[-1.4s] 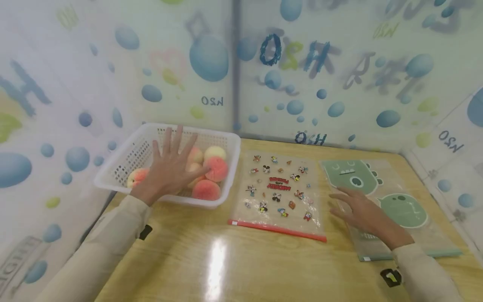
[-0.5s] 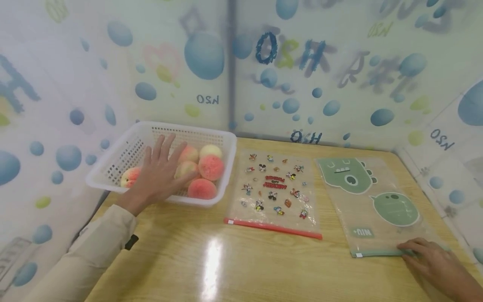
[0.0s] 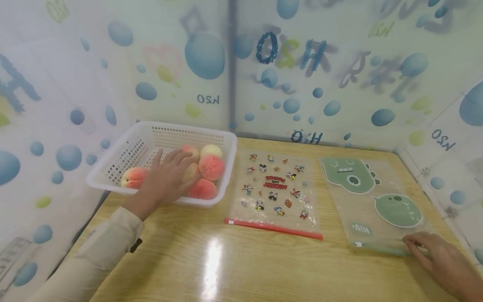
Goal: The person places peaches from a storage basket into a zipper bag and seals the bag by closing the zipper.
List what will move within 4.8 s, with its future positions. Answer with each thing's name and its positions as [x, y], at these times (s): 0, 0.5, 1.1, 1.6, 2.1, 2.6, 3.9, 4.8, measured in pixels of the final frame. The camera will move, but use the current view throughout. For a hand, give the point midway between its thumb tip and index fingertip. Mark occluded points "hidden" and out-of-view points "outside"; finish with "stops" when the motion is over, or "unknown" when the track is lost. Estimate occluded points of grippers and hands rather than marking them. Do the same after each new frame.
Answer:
clear zipper bag with green dinosaur print: [376, 203] [370, 199] [349, 199] [346, 198] [344, 207] [340, 210] [344, 206] [332, 209]
left hand: [194, 169] [222, 178] [283, 204] [295, 203] [294, 202] [290, 200] [286, 199] [280, 198]
right hand: [401, 244] [381, 226] [336, 215] [322, 213] [319, 211] [315, 218] [326, 220] [309, 228]

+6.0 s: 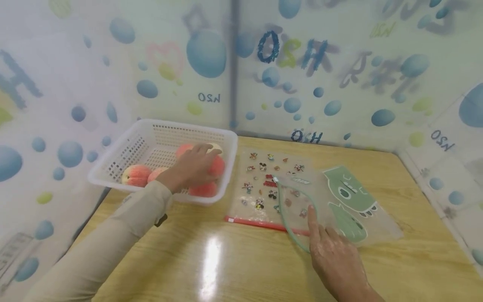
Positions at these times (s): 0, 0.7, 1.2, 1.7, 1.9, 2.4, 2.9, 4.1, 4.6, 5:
red and yellow peach: [214, 165] [214, 166] [214, 166] [214, 166] [214, 166] [215, 160] [222, 160] [273, 196] [288, 211] [298, 201]
left hand: [215, 163] [213, 165] [213, 164] [213, 166] [213, 165] [214, 160] [221, 162] [273, 202] [288, 214] [287, 213]
right hand: [306, 225] [313, 227] [326, 221] [317, 223] [313, 223] [309, 222] [309, 221] [306, 219] stops

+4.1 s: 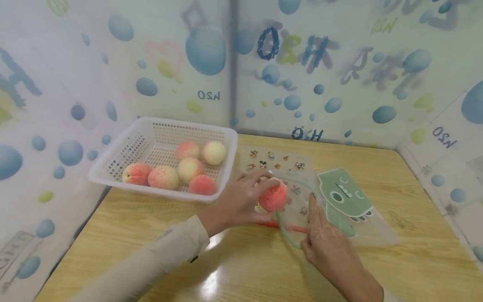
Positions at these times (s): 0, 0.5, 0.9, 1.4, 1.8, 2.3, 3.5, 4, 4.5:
red and yellow peach: [273, 195] [288, 209] [298, 199] [311, 203] stops
left hand: [273, 200] [288, 212] [287, 211] [269, 206] [259, 200] [241, 189] [201, 184] [198, 181] [200, 185]

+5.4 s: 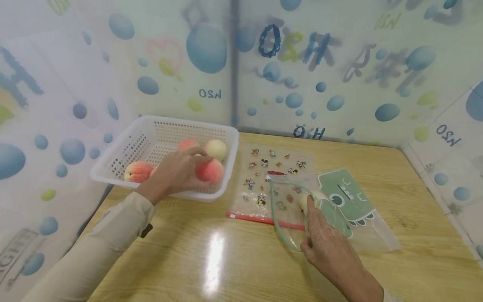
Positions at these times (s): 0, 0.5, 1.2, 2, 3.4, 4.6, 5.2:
red and yellow peach: [210, 170] [213, 164] [230, 167] [268, 191] [295, 220] [305, 216] [305, 216]
left hand: [209, 172] [210, 167] [227, 170] [264, 196] [277, 234] [262, 215] [234, 201]

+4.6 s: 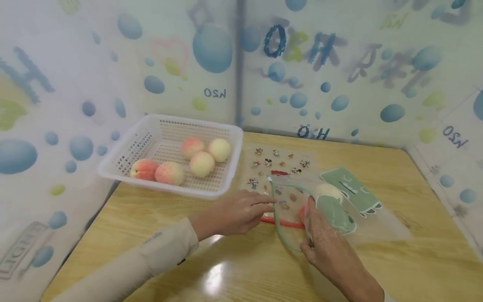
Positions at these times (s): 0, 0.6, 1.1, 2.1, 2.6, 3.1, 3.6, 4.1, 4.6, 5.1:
red and yellow peach: [144, 170] [144, 170] [144, 170] [148, 169] [148, 168] [149, 165] [157, 155] [186, 156] [219, 178] [235, 184]
left hand: [264, 213] [237, 199] [201, 163] [153, 169] [151, 170] [149, 169] [157, 158] [180, 159] [211, 181] [227, 190]

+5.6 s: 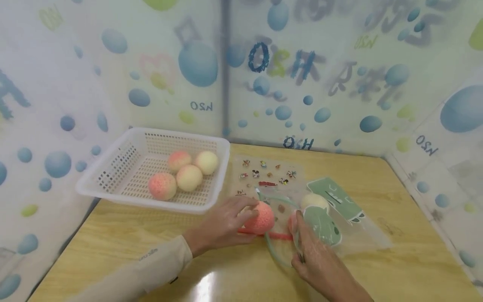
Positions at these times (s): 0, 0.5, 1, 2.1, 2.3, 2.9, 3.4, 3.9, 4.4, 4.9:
red and yellow peach: [259, 218] [280, 221] [280, 220] [282, 206] [295, 194] stops
left hand: [252, 224] [270, 222] [265, 223] [269, 231] [270, 233] [262, 235] [244, 225] [217, 193] [190, 181] [164, 183]

